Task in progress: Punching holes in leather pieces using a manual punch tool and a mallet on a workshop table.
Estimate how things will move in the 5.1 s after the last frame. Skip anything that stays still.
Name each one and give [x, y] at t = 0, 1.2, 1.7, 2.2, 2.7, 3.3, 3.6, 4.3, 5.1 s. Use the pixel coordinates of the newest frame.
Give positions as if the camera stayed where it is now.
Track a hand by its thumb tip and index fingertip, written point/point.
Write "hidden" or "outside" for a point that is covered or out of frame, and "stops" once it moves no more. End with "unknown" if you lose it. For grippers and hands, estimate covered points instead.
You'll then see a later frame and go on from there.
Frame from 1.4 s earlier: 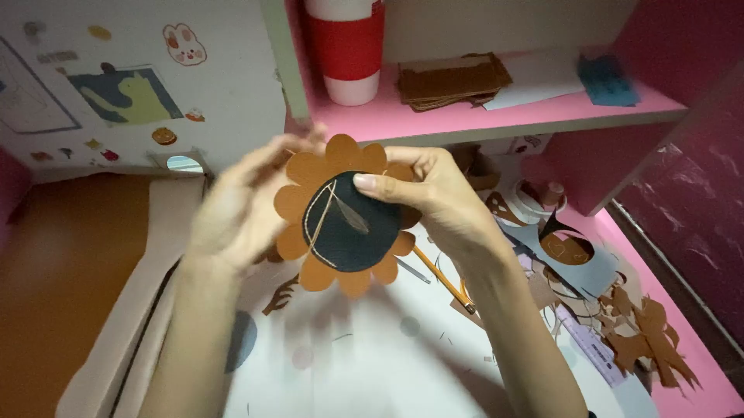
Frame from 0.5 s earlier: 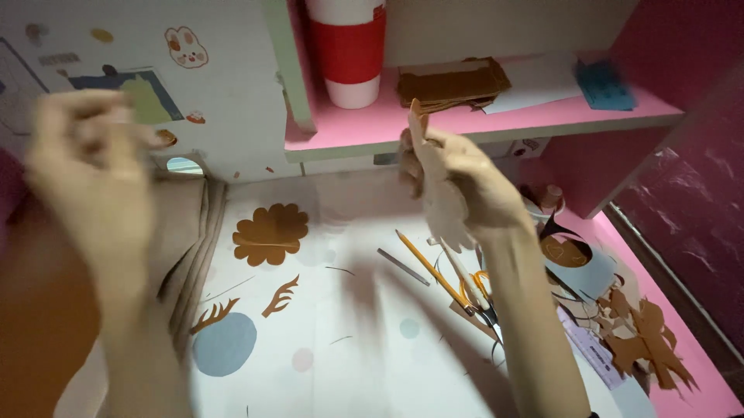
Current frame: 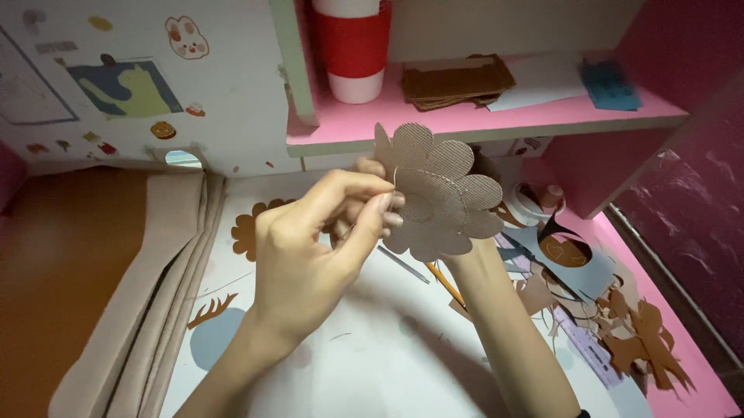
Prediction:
brown leather flower with black center: [436, 194] [432, 194] [421, 208] [423, 220] [402, 208] [390, 201] [460, 158] [408, 172] [385, 200]
needle with beige thread: [394, 186] [389, 191] [358, 204] [354, 211] [381, 175] [315, 172] [139, 188] [292, 204] [359, 177]
left hand: [382, 198]/[388, 198] [374, 192]/[386, 185] [366, 194]/[385, 209] [372, 202]/[387, 215] [318, 147]/[324, 139] [285, 170]/[287, 176] [6, 116]/[42, 112] [251, 152]/[258, 115] [351, 192]/[344, 214]
right hand: [398, 160]/[386, 189] [444, 192]/[374, 179] [399, 160]/[396, 157] [391, 175]/[434, 188] [384, 159]/[424, 177] [376, 164]/[378, 166] [466, 120]/[475, 111] [423, 130]/[428, 144] [386, 159]/[409, 176]

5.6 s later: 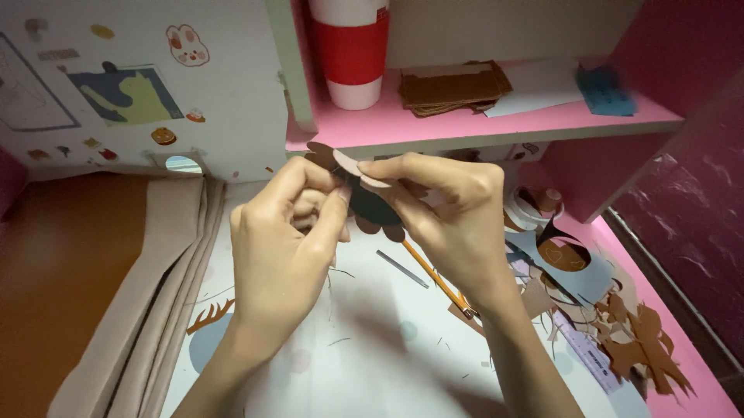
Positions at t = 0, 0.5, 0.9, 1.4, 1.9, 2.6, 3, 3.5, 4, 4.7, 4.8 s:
brown leather flower with black center: [370, 195] [351, 189] [368, 199] [349, 212] [394, 212] [452, 205] [436, 213] [432, 212] [407, 217] [394, 236] [396, 236]
needle with beige thread: [346, 181] [350, 193] [353, 203] [350, 211] [175, 182] [280, 237] [384, 205] [383, 197] [355, 203] [360, 194] [361, 193]
left hand: [338, 196]/[331, 213] [332, 181]/[343, 192] [289, 155]/[294, 170] [341, 180]/[328, 186] [88, 101]/[109, 114] [196, 130]/[212, 99] [371, 207]/[378, 209] [367, 205]/[377, 208] [359, 204]/[376, 196] [352, 216]/[364, 208] [350, 217]/[353, 198]
right hand: [368, 178]/[362, 178] [367, 172]/[351, 179] [377, 163]/[377, 165] [355, 184]/[355, 186] [396, 165]/[396, 165] [427, 158]/[408, 164] [414, 166]/[377, 189] [402, 161]/[375, 186] [386, 168]/[378, 171] [363, 187]/[376, 195] [364, 185]/[374, 191]

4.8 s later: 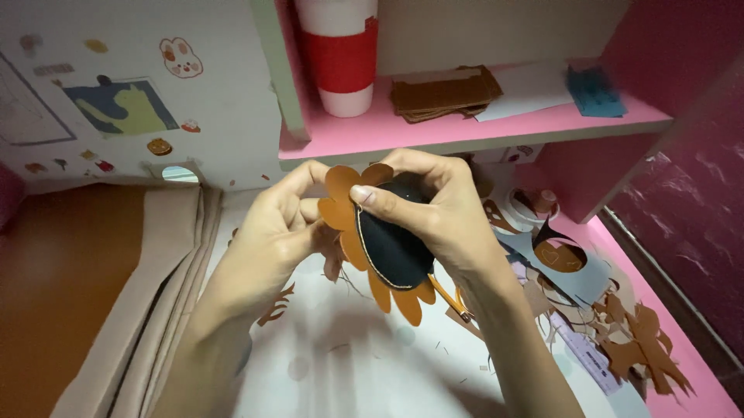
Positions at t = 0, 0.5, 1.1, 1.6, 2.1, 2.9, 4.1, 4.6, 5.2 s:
brown leather flower with black center: [386, 240] [369, 230] [429, 162] [389, 233] [374, 226] [367, 201] [426, 171] [430, 158] [425, 157]
needle with beige thread: [349, 199] [353, 193] [266, 239] [378, 217] [358, 223] [345, 189] [126, 209] [125, 220] [124, 236]
left hand: [340, 223]/[343, 204] [343, 192]/[347, 185] [118, 243]/[158, 241] [336, 185]/[361, 223] [341, 216]/[341, 227] [350, 198]/[336, 199] [71, 150]/[89, 105] unknown
right hand: [353, 191]/[363, 197] [352, 180]/[380, 189] [435, 124]/[441, 122] [382, 200]/[397, 194] [363, 194]/[368, 198] [354, 165]/[374, 185] [437, 146]/[447, 139] [443, 133]/[461, 124] [445, 130]/[455, 120]

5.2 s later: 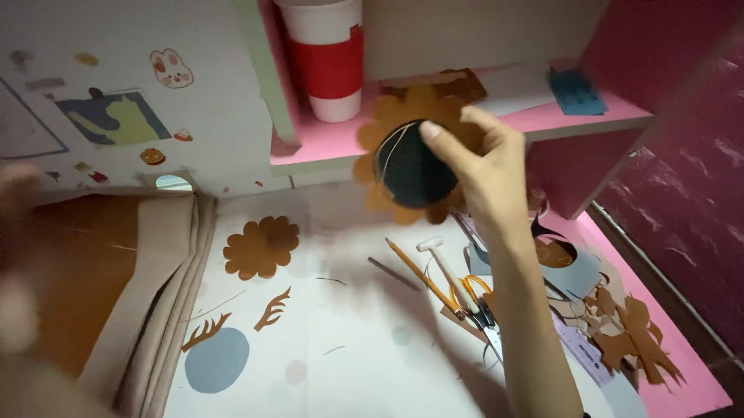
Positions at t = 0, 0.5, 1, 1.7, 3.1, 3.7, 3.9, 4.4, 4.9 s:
brown leather flower with black center: [414, 159] [360, 220] [356, 222] [335, 193] [334, 242] [321, 240] [330, 250] [407, 195] [384, 175]
needle with beige thread: [116, 244] [335, 206] [332, 205] hidden [320, 240] [314, 243] [284, 185] [160, 196] [374, 183]
left hand: [117, 156]/[118, 153] [315, 211]/[329, 212] [318, 216]/[331, 214] [306, 206]/[324, 202] [286, 196]/[305, 205] [315, 228]/[307, 217] [259, 172]/[270, 163] outside/[3, 152] [368, 229]/[375, 218]
right hand: [432, 132]/[442, 122] [358, 183]/[389, 196] [349, 190]/[364, 194] [349, 196]/[348, 194] [357, 178]/[365, 198] [334, 202]/[344, 211] [344, 207]/[346, 210] [408, 148]/[419, 170] [406, 133]/[407, 144]

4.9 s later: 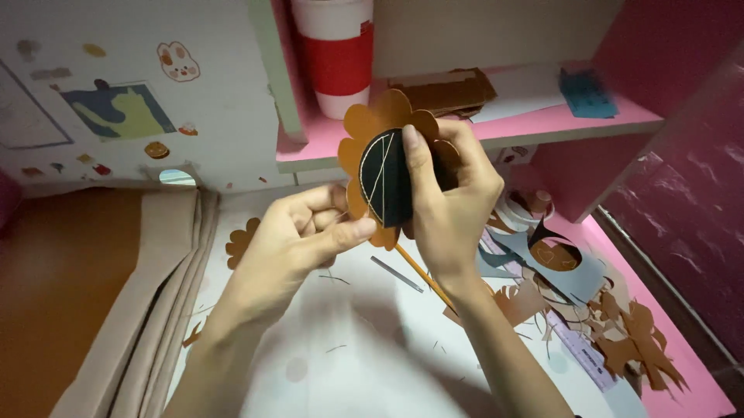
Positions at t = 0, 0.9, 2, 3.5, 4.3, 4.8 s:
brown leather flower with black center: [389, 172] [377, 176] [448, 139] [408, 167] [384, 177] [415, 159]
needle with beige thread: [379, 180] [356, 268] [296, 204] [399, 169] [372, 185] [351, 173]
left hand: [373, 226]/[380, 215] [349, 195]/[322, 228] [235, 172]/[274, 184] [135, 155]/[176, 175] [378, 257]/[368, 251] [268, 215]/[333, 172]
right hand: [413, 129]/[413, 140] [405, 133]/[405, 134] [475, 106]/[481, 103] [418, 125]/[421, 135] [402, 133]/[399, 126] [431, 120]/[435, 122]

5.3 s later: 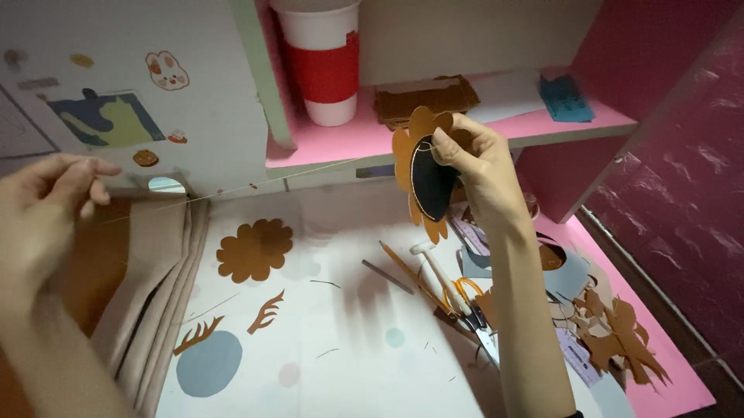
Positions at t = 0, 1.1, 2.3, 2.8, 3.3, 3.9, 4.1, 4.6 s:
brown leather flower with black center: [429, 174] [404, 218] [374, 235] [366, 224] [358, 231] [385, 187] [435, 151] [353, 229]
needle with beige thread: [186, 201] [364, 201] [360, 209] [345, 202] [329, 196] [295, 228] [266, 243] [342, 200]
left hand: [85, 160]/[114, 168] [346, 215]/[357, 214] [327, 217]/[327, 227] [285, 180]/[284, 163] [319, 190]/[316, 194] [190, 195]/[214, 201] [161, 206]/[185, 216] [340, 200]/[350, 203]
right hand: [433, 134]/[443, 151] [397, 186]/[360, 189] [341, 191]/[358, 199] [347, 172]/[357, 184] [340, 179]/[343, 188] [391, 140]/[397, 149] [457, 105]/[459, 114] [348, 189]/[346, 195]

